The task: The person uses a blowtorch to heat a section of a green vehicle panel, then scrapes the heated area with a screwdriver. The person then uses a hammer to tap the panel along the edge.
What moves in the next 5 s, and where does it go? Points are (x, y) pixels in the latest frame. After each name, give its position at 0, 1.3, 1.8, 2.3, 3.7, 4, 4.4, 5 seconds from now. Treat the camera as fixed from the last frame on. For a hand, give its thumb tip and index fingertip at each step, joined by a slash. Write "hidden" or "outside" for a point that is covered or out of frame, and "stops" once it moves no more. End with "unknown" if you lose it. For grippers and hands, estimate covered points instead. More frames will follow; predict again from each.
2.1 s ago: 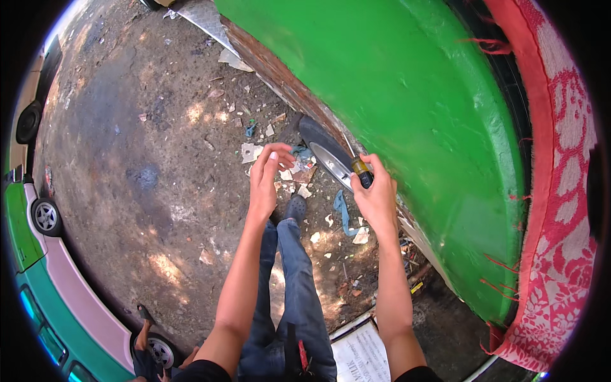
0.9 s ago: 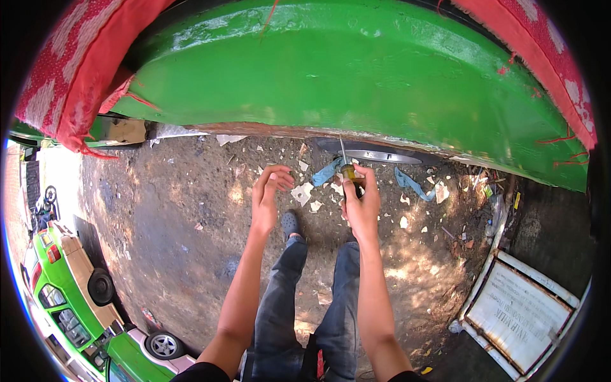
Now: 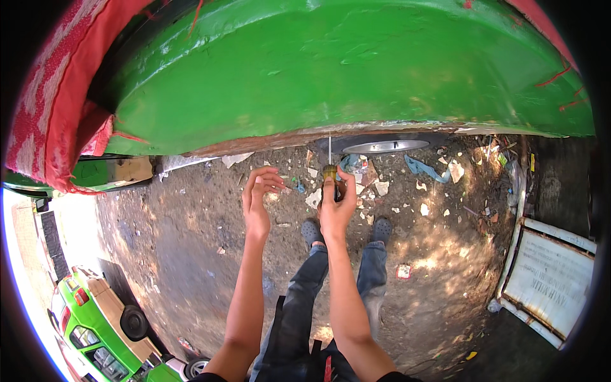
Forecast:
screwdriver with yellow and black handle: (330, 172) (329, 169) (334, 169) (326, 172) (321, 264) (240, 288) (164, 282) (115, 235)
left hand: (258, 175)/(277, 171) (263, 180)/(281, 176) (267, 187)/(285, 182) (260, 200)/(276, 195) (219, 305)/(236, 293) (176, 325)/(183, 314) (149, 302)/(144, 293) (119, 244)/(107, 228)
right hand: (329, 179)/(334, 169) (327, 177)/(334, 167) (328, 179)/(335, 169) (324, 179)/(330, 169) (322, 277)/(330, 260) (254, 306)/(254, 287) (173, 294)/(171, 278) (115, 230)/(119, 220)

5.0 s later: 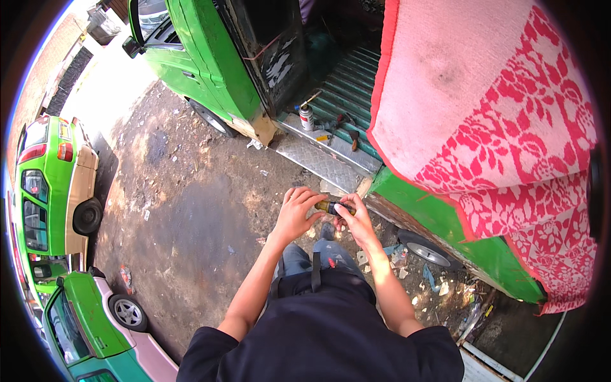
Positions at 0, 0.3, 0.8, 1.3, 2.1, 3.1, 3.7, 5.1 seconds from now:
screwdriver with yellow and black handle: (327, 206) (311, 174) (282, 134) (285, 131) (274, 128) (304, 177) (346, 248) (427, 258)
hammer with cloth-wrapped handle: (338, 124) (338, 124) (338, 124) (338, 124) (349, 132) (369, 236) (401, 300) (423, 302)
left hand: (323, 214)/(326, 195) (309, 183)/(312, 170) (280, 140)/(281, 130) (286, 135)/(285, 128) (276, 135)/(278, 126) (314, 192)/(311, 172) (354, 262)/(356, 245) (428, 264)/(433, 258)
right hand: (336, 205)/(341, 201) (328, 173)/(328, 173) (334, 142)/(332, 144) (332, 132)/(336, 140) (347, 131)/(347, 132) (371, 227)/(365, 231) (408, 292)/(403, 290) (429, 297)/(424, 294)

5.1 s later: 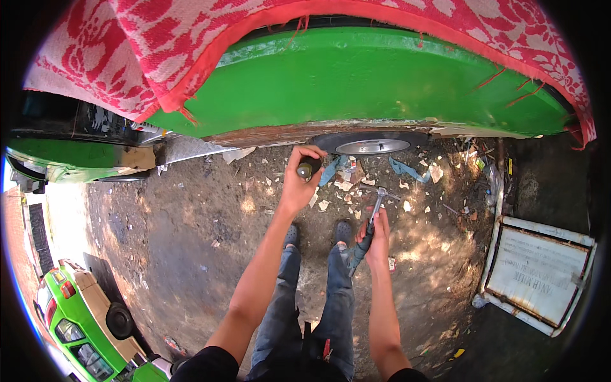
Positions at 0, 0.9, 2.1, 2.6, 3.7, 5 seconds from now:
screwdriver with yellow and black handle: (308, 166) (317, 153) (328, 156) (344, 138) (339, 139) (350, 133)
hammer with cloth-wrapped handle: (370, 225) (364, 218) (359, 212) (374, 205) (377, 202) (383, 192)
left hand: (322, 171)/(316, 160) (329, 153)/(326, 143) (325, 163)/(335, 148) (334, 150)/(349, 131) (330, 149)/(344, 129) (340, 146)/(351, 123)
right hand: (377, 214)/(368, 212) (371, 208)/(362, 206) (365, 204)/(357, 204) (375, 200)/(371, 196) (371, 202)/(383, 183) (374, 188)/(397, 168)

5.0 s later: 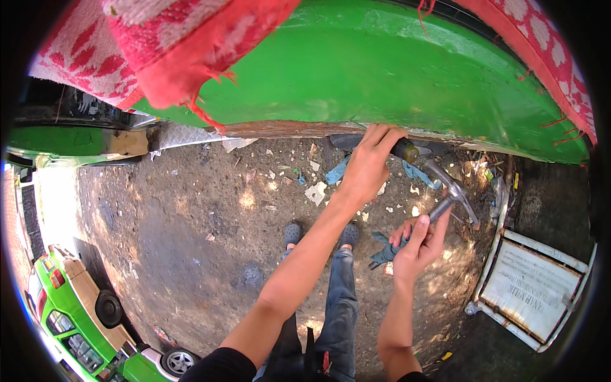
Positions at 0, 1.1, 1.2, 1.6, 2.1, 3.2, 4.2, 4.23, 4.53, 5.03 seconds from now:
screwdriver with yellow and black handle: (396, 144) (395, 155) (393, 155) (393, 150) (394, 141) (395, 153) (396, 155) (397, 157) (395, 149) (399, 148)
hammer with cloth-wrapped handle: (428, 220) (427, 223) (427, 223) (437, 229) (426, 208) (431, 220) (428, 228) (429, 230) (428, 214) (440, 230)
left hand: (381, 156)/(400, 134) (380, 167)/(404, 145) (378, 165)/(402, 144) (381, 160)/(402, 141) (383, 156)/(404, 133) (384, 166)/(406, 144) (384, 167)/(407, 146) (385, 167)/(407, 146) (383, 163)/(407, 142) (384, 156)/(408, 139)
right hand: (421, 215)/(443, 193) (423, 220)/(440, 198) (423, 221)/(440, 199) (427, 224)/(449, 199) (426, 211)/(446, 188) (428, 215)/(445, 194) (428, 223)/(444, 201) (429, 224)/(445, 202) (428, 214)/(443, 194) (435, 217)/(453, 198)

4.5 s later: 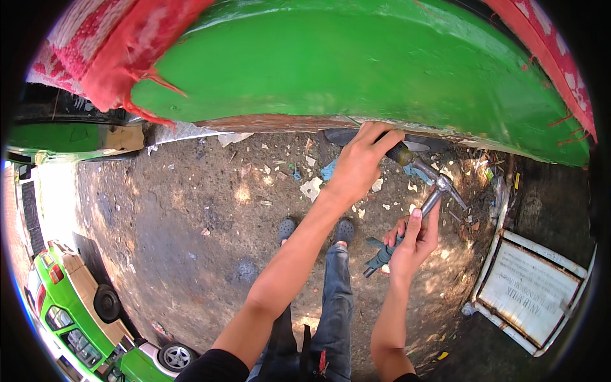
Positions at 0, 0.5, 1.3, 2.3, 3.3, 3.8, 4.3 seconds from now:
screwdriver with yellow and black handle: (388, 144) (392, 144) (385, 152) (382, 147) (379, 149) (383, 146) (368, 159)
hammer with cloth-wrapped handle: (421, 214) (434, 231) (421, 219) (415, 212) (414, 225) stops
left hand: (375, 159)/(400, 138) (376, 152)/(400, 134) (373, 163)/(395, 146) (365, 159)/(388, 140) (367, 157)/(388, 140) (367, 156)/(394, 137) (360, 170)/(380, 155)
right hand: (421, 214)/(439, 193) (428, 218)/(449, 198) (419, 214)/(438, 194) (412, 213)/(431, 191) (407, 223)/(433, 201) (413, 222)/(439, 202) (412, 222)/(436, 203)

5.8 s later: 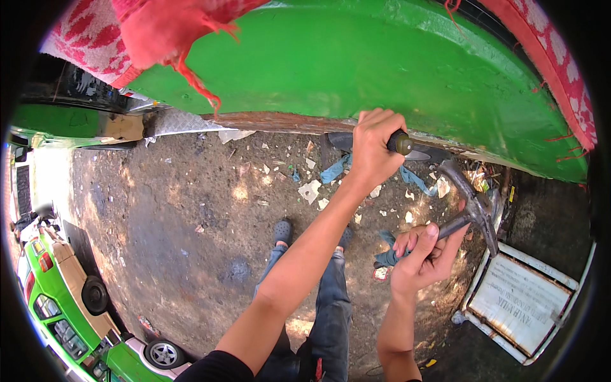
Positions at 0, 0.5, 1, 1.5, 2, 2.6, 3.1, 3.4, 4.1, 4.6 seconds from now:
screwdriver with yellow and black handle: (391, 139) (385, 131) (359, 160) (384, 158) (386, 147) (390, 144) (368, 135) (385, 166) (383, 160) (380, 146)
hammer with cloth-wrapped handle: (440, 233) (414, 204) (432, 217) (430, 219) (414, 214) (429, 240) (412, 216) (424, 227) (421, 238) (405, 220)
left hand: (399, 139)/(396, 135) (394, 134)/(390, 129) (368, 160)/(367, 155) (393, 158)/(391, 154) (395, 150)/(393, 145) (396, 144)/(393, 140) (379, 140)/(377, 136) (394, 167)/(391, 163) (396, 159)/(391, 156) (387, 146)/(382, 142)
right hand: (423, 222)/(451, 196) (404, 209)/(430, 182) (419, 211)/(446, 188) (423, 215)/(445, 196) (410, 220)/(438, 194) (410, 227)/(439, 202) (406, 216)/(431, 192) (416, 224)/(440, 204) (409, 235)/(437, 212) (399, 229)/(426, 207)

